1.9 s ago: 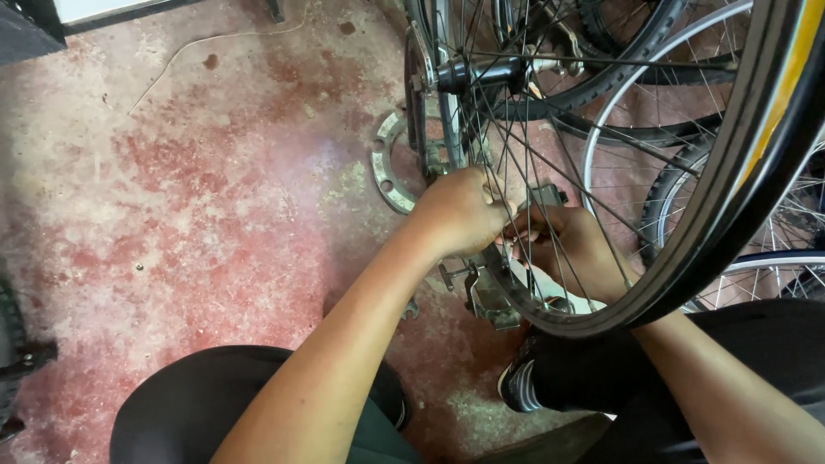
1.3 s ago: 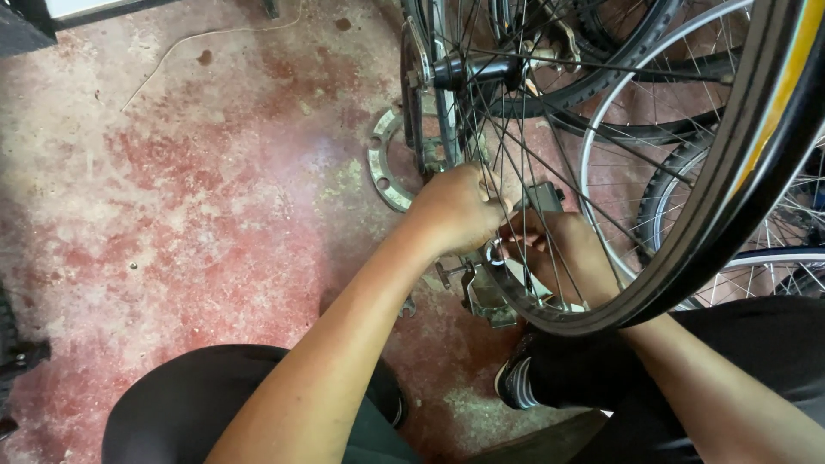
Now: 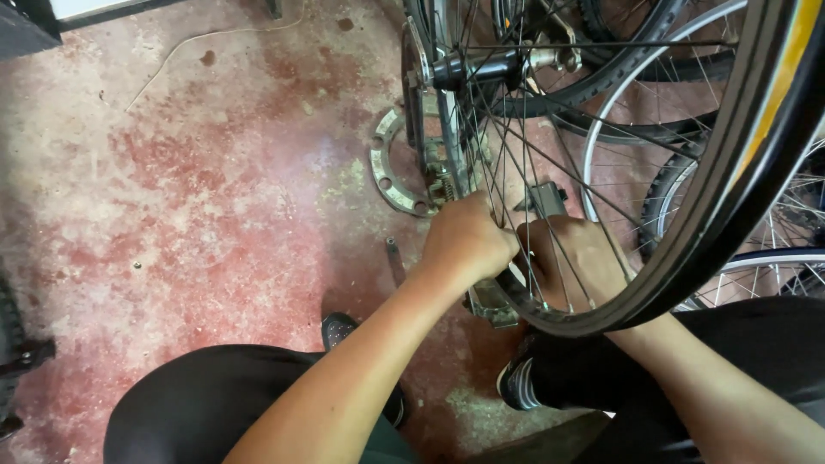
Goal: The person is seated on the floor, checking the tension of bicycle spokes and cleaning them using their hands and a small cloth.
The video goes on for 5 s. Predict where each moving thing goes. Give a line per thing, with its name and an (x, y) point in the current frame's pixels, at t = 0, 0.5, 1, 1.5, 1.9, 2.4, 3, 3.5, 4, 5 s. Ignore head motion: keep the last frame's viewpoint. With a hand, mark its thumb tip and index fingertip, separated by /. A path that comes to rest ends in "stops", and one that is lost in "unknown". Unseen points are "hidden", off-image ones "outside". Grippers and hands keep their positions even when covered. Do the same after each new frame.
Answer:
left hand: (506, 233)/(490, 227) (503, 226)/(487, 218) (514, 226)/(486, 214) (517, 225)/(495, 221) (513, 229)/(492, 228) (525, 219)/(498, 225) (521, 226)/(507, 227) (534, 231)/(524, 237) (524, 229)/(518, 228) (527, 221)/(528, 260)
right hand: (525, 244)/(545, 264) (537, 260)/(553, 258) (537, 257)/(552, 257) (536, 241)/(545, 244) (526, 244)/(534, 248) (535, 243)/(542, 251) (538, 252)/(544, 264) (533, 175)/(497, 192) (509, 190)/(488, 209) (510, 183)/(503, 210)

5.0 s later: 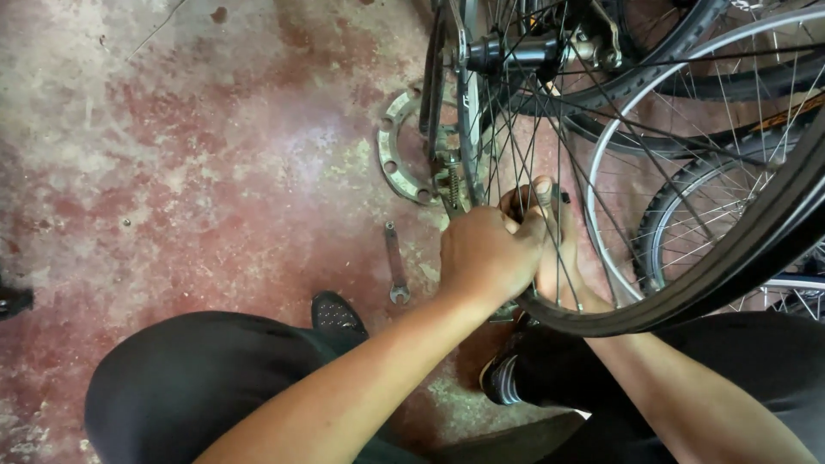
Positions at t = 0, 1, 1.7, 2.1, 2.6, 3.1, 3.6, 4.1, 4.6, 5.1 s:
black bicycle wheel with yellow rim decals: (522, 52) (519, 56) (519, 56) (514, 58) (511, 59) stops
round metal spoke wrench: hidden hidden hidden hidden (514, 270) (510, 254) stops
left hand: (533, 217)/(529, 258) (530, 217)/(517, 264) (540, 187)/(492, 240) (527, 188)/(499, 232) (497, 203)/(489, 200) (498, 212)/(503, 207) (506, 213)/(511, 210) (507, 213)/(509, 203) (509, 212)/(512, 206) (497, 221)/(508, 211)
right hand: (515, 179)/(505, 206) (485, 211)/(493, 228) (482, 240)/(509, 259) (500, 264)/(533, 278) (530, 265)/(521, 262) (542, 262)/(513, 228) (523, 262)/(516, 254) (518, 259)/(504, 251) (532, 252)/(512, 238) (528, 266)/(510, 247)

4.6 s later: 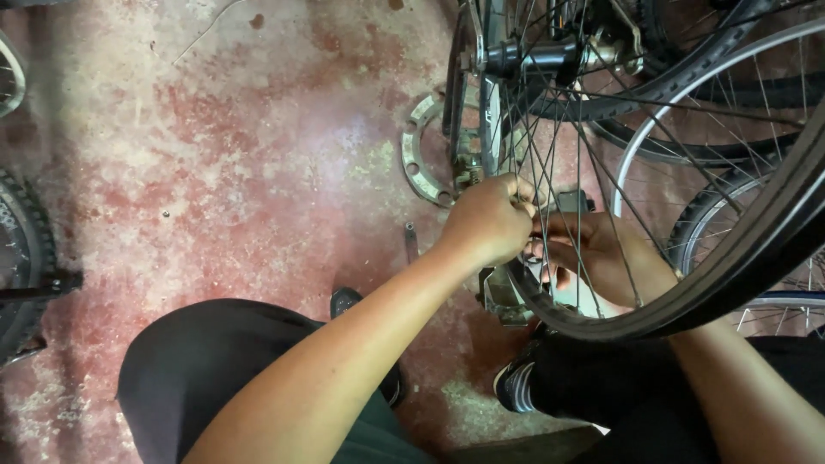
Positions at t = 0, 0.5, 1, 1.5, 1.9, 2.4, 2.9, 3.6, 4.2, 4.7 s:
round metal spoke wrench: (532, 254) (532, 257) (525, 267) (527, 274) (531, 268) (535, 259) (537, 269) (536, 271) (543, 275) (543, 267)
left hand: (531, 211)/(535, 206) (519, 219)/(531, 210) (524, 219)/(526, 208) (525, 221)/(526, 215) (535, 218)/(531, 210) (535, 212)/(536, 210) (542, 222)/(543, 214) (545, 229)/(545, 223) (527, 289)/(523, 246) (520, 277)/(532, 249)
right hand: (553, 253)/(534, 239) (549, 267)/(531, 247) (546, 268)/(534, 251) (558, 272)/(541, 258) (560, 233)/(539, 234) (541, 274)/(535, 257) (568, 266)/(549, 258) (552, 278)/(518, 252) (559, 281)/(534, 250) (552, 287)/(543, 247)

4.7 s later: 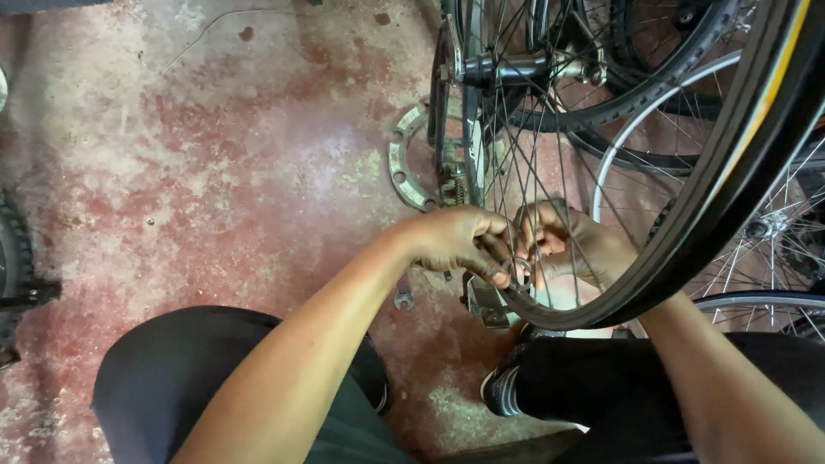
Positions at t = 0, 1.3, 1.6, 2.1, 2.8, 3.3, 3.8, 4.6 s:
round metal spoke wrench: (522, 269) (532, 276) (526, 280) (523, 263) (535, 234) (537, 222) stops
left hand: (500, 279)/(513, 252) (520, 283)/(517, 262) (516, 284)/(521, 262) (510, 274)/(509, 253) (484, 165)/(478, 184) (491, 153)/(495, 185) (482, 127)/(492, 163) (492, 139)/(479, 143)
right hand: (531, 289)/(522, 250) (545, 288)/(514, 239) (522, 284)/(515, 252) (542, 221)/(537, 241) (536, 246)/(534, 223) (542, 231)/(542, 209) stops

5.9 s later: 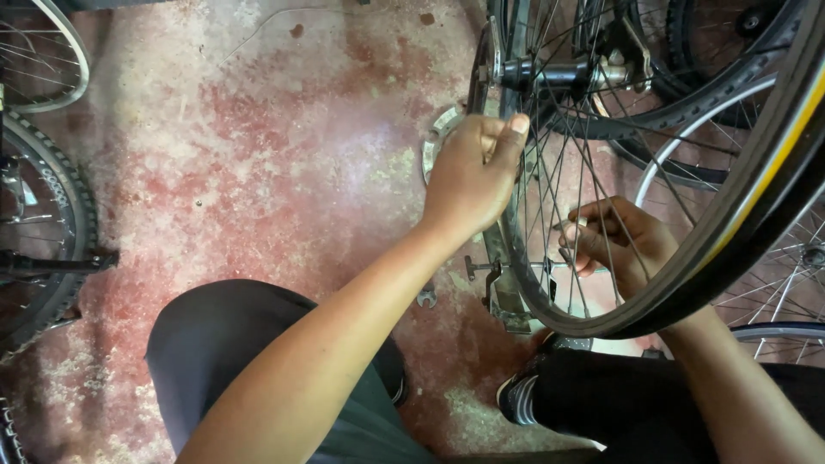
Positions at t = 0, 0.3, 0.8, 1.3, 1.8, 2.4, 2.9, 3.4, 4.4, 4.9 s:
round metal spoke wrench: (572, 229) (574, 231) (575, 230) (579, 228) (586, 223) (586, 223) (588, 224) (581, 226) (590, 222) (585, 221)
left hand: (521, 124)/(505, 139) (528, 136)/(516, 153) (524, 129)/(528, 151) (553, 123)/(535, 153) (552, 138)/(551, 158) (525, 112)/(511, 137) (540, 137)/(526, 148) (571, 168)/(544, 199) (511, 202)/(524, 183) (541, 202)/(519, 194)
right hand: (578, 235)/(575, 221) (580, 239)/(577, 222) (578, 238)/(575, 218) (578, 236)/(584, 218) (587, 233)/(586, 213) (589, 228)/(590, 215) (588, 231)/(586, 216) (583, 228)/(584, 218) (594, 222)/(592, 217) (592, 222)/(592, 215)

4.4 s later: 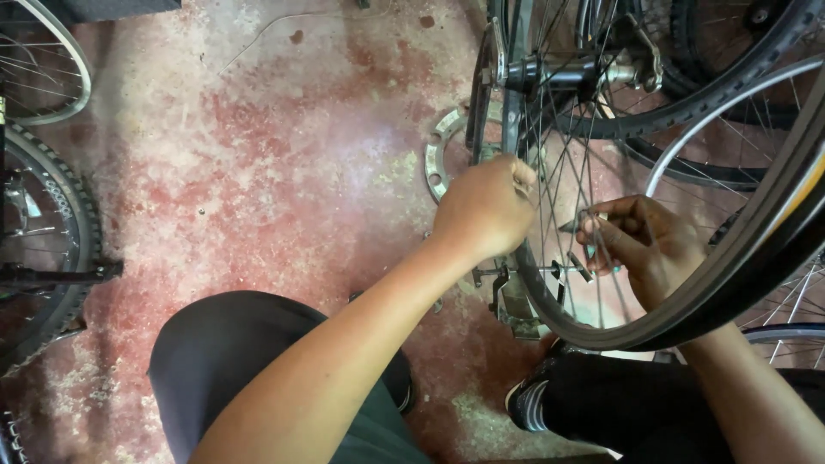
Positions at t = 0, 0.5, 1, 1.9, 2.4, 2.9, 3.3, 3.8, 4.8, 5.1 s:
round metal spoke wrench: (592, 224) (587, 223) (580, 227) (568, 240) (547, 267) (540, 277) (543, 268) (543, 268) hidden hidden
left hand: (512, 206)/(525, 187) (542, 206)/(520, 198) (526, 181)/(515, 199) (545, 210)/(542, 207) (542, 214)/(540, 217) (539, 221)/(531, 230) (543, 220)/(545, 226) (548, 229)/(538, 224) (550, 235)/(543, 219) (560, 239)/(553, 224)
right hand: (597, 225)/(594, 219) (594, 225)/(594, 217) (590, 232)/(585, 222) (575, 249)/(569, 234) (554, 274)/(548, 248) (591, 231)/(549, 245) (542, 276)/(541, 259) (527, 275)/(534, 255) (524, 288)/(524, 274) (535, 292)/(533, 277)

